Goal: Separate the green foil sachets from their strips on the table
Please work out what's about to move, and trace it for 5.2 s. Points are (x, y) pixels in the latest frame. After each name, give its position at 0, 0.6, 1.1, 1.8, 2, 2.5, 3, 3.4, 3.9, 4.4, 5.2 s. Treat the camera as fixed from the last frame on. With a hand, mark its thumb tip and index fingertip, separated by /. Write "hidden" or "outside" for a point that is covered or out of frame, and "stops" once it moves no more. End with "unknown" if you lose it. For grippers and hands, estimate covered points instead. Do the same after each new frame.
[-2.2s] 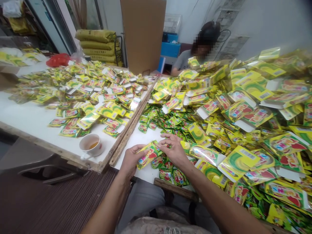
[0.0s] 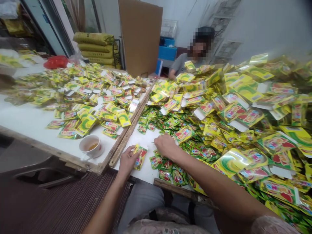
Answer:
yellow-green printed carton: (139, 158) (139, 156) (146, 156) (148, 157) (147, 155) (143, 152) (144, 160) (146, 160) (145, 160) (145, 166) (106, 118)
yellow-green printed carton: (183, 135) (183, 135) (183, 135) (183, 135) (183, 135) (183, 135) (183, 135) (183, 135) (183, 135) (183, 135) (159, 137)
green foil sachet: hidden (146, 139) (152, 145) (157, 143) hidden hidden hidden hidden hidden hidden hidden
yellow foil sachet: hidden hidden hidden hidden hidden (170, 110) (154, 144) (155, 147) (152, 148) hidden hidden
left hand: (142, 150)/(138, 147) (141, 147)/(140, 143) (148, 148)/(147, 144) (152, 149)/(150, 141) (150, 146)/(148, 140) (144, 143)/(143, 139) (147, 150)/(147, 144) (149, 152)/(148, 145) (149, 151)/(148, 145) (152, 152)/(152, 147) (154, 141)/(153, 138)
right hand: (160, 143)/(158, 145) (152, 139)/(152, 139) (153, 142)/(153, 144) (159, 135)/(157, 132) (178, 119)/(174, 116) (172, 113)/(171, 113) (156, 144)/(161, 145) (159, 146)/(165, 148) (153, 148)/(152, 151) (151, 156)/(149, 152) (160, 140)/(159, 138)

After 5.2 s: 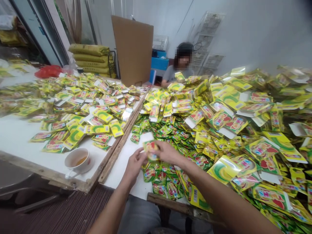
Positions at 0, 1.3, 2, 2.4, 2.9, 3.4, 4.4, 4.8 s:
yellow-green printed carton: (150, 148) (143, 143) (140, 143) (140, 146) (140, 147) (137, 149) (106, 122) (106, 122)
yellow foil sachet: hidden hidden (153, 128) (150, 130) (145, 136) (139, 139) hidden hidden
left hand: (146, 152)/(145, 149) (144, 141)/(142, 139) (141, 139)/(140, 137) (140, 140)/(139, 138) (140, 141)/(140, 137) (138, 140)/(137, 138) (149, 154)/(142, 153) (147, 157)/(141, 155)
right hand: (152, 150)/(152, 147) (147, 134)/(148, 131) (154, 126)/(154, 128) (149, 130)/(150, 131) (144, 134)/(145, 133) (138, 142)/(139, 136) (159, 123)/(157, 124) (157, 124)/(154, 122)

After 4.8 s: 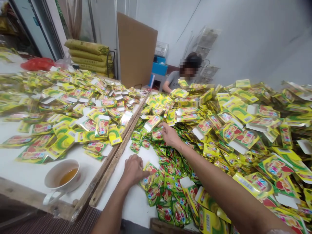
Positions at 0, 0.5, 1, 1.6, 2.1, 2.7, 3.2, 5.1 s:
yellow-green printed carton: (149, 176) (148, 174) (152, 172) (156, 189) (161, 192) (155, 189) (150, 193) (124, 132)
green foil sachet: (157, 133) (156, 152) (164, 163) (169, 172) (171, 175) hidden hidden hidden
left hand: (148, 171)/(142, 168) (152, 176)/(141, 167) (155, 174)/(153, 165) (160, 183)/(158, 172) (167, 186)/(161, 173) (160, 180)/(154, 170) (154, 188)/(150, 175) (128, 131)/(111, 123)
right hand: (161, 132)/(157, 130) (156, 156)/(155, 149) (165, 158)/(163, 157) (171, 165)/(168, 167) (170, 171)/(168, 171) (205, 155)/(199, 154) (166, 166)/(162, 164) (207, 201)/(203, 180)

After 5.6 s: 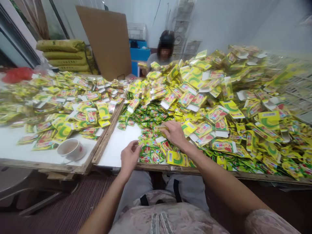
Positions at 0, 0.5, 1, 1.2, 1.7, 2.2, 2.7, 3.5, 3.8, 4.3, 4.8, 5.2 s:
yellow-green printed carton: (159, 133) (129, 141) (129, 141) (130, 143) (123, 152) (125, 154) (125, 156) (120, 157) (122, 158) (124, 154) (125, 156) (130, 150)
yellow foil sachet: hidden hidden hidden hidden hidden (140, 135) (130, 143) hidden hidden hidden hidden hidden
left hand: (142, 144)/(140, 142) (135, 143)/(133, 142) (132, 141)/(130, 141) (130, 140)/(130, 139) (123, 146)/(122, 144) (125, 147)/(126, 144) (125, 148)/(126, 145) (120, 148)/(121, 146) (122, 150)/(124, 147) (123, 146)/(125, 142) (126, 146)/(128, 144) (132, 150)/(133, 148)
right hand: (161, 129)/(160, 128) (151, 138)/(148, 134) (171, 112)/(169, 110) (162, 113)/(162, 114) (141, 137)/(140, 131) (136, 135)/(139, 132) (129, 142)/(130, 138) (130, 141)/(132, 142) (129, 147)/(130, 147) (127, 142)/(131, 145) (124, 154)/(124, 152) (132, 145)/(132, 139)

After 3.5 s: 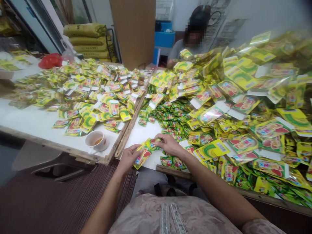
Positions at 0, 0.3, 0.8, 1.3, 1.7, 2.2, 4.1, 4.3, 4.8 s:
yellow-green printed carton: (142, 157) (144, 159) (147, 155) (148, 157) (152, 151) (126, 113) (135, 104) stops
yellow-green printed carton: (188, 148) (188, 148) (188, 148) (188, 148) (188, 148) (188, 148) (188, 148) (192, 153) (177, 145)
yellow foil sachet: hidden hidden hidden hidden hidden hidden (220, 180) (232, 172) (204, 155)
left hand: (145, 150)/(144, 146) (147, 152)/(148, 148) (149, 149)/(149, 143) (152, 150)/(152, 145) (157, 154)/(157, 150) (135, 111)/(125, 104) (185, 162)/(182, 158) (194, 164)/(192, 162) (178, 143)/(179, 145)
right hand: (155, 142)/(155, 143) (154, 149)/(154, 148) (153, 144)/(155, 148) (148, 156)/(148, 153) (157, 148)/(156, 141) (199, 140)/(194, 141) (216, 178)/(213, 176) (225, 170)/(226, 167) (186, 168)/(176, 163)

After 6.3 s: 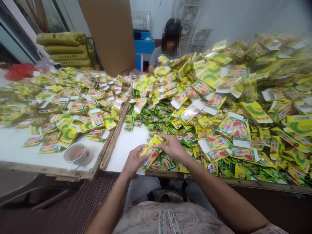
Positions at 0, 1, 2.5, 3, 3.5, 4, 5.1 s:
yellow-green printed carton: (149, 155) (150, 162) hidden hidden hidden hidden hidden
yellow-green printed carton: hidden hidden (147, 154) (146, 154) (138, 156) (135, 155) (136, 161)
green foil sachet: hidden hidden hidden hidden hidden (147, 133) (152, 142)
left hand: (151, 154)/(150, 146) (152, 156)/(152, 151) (151, 151)/(144, 144) (148, 152)/(144, 146) (140, 152)/(136, 148) (135, 152)/(133, 148) (136, 160)/(133, 154)
right hand: (155, 143)/(157, 142) (150, 153)/(151, 150) (189, 141)/(183, 136) (163, 133)/(164, 134) (157, 136)/(153, 130) (151, 140)/(146, 133) (151, 141)/(151, 139)

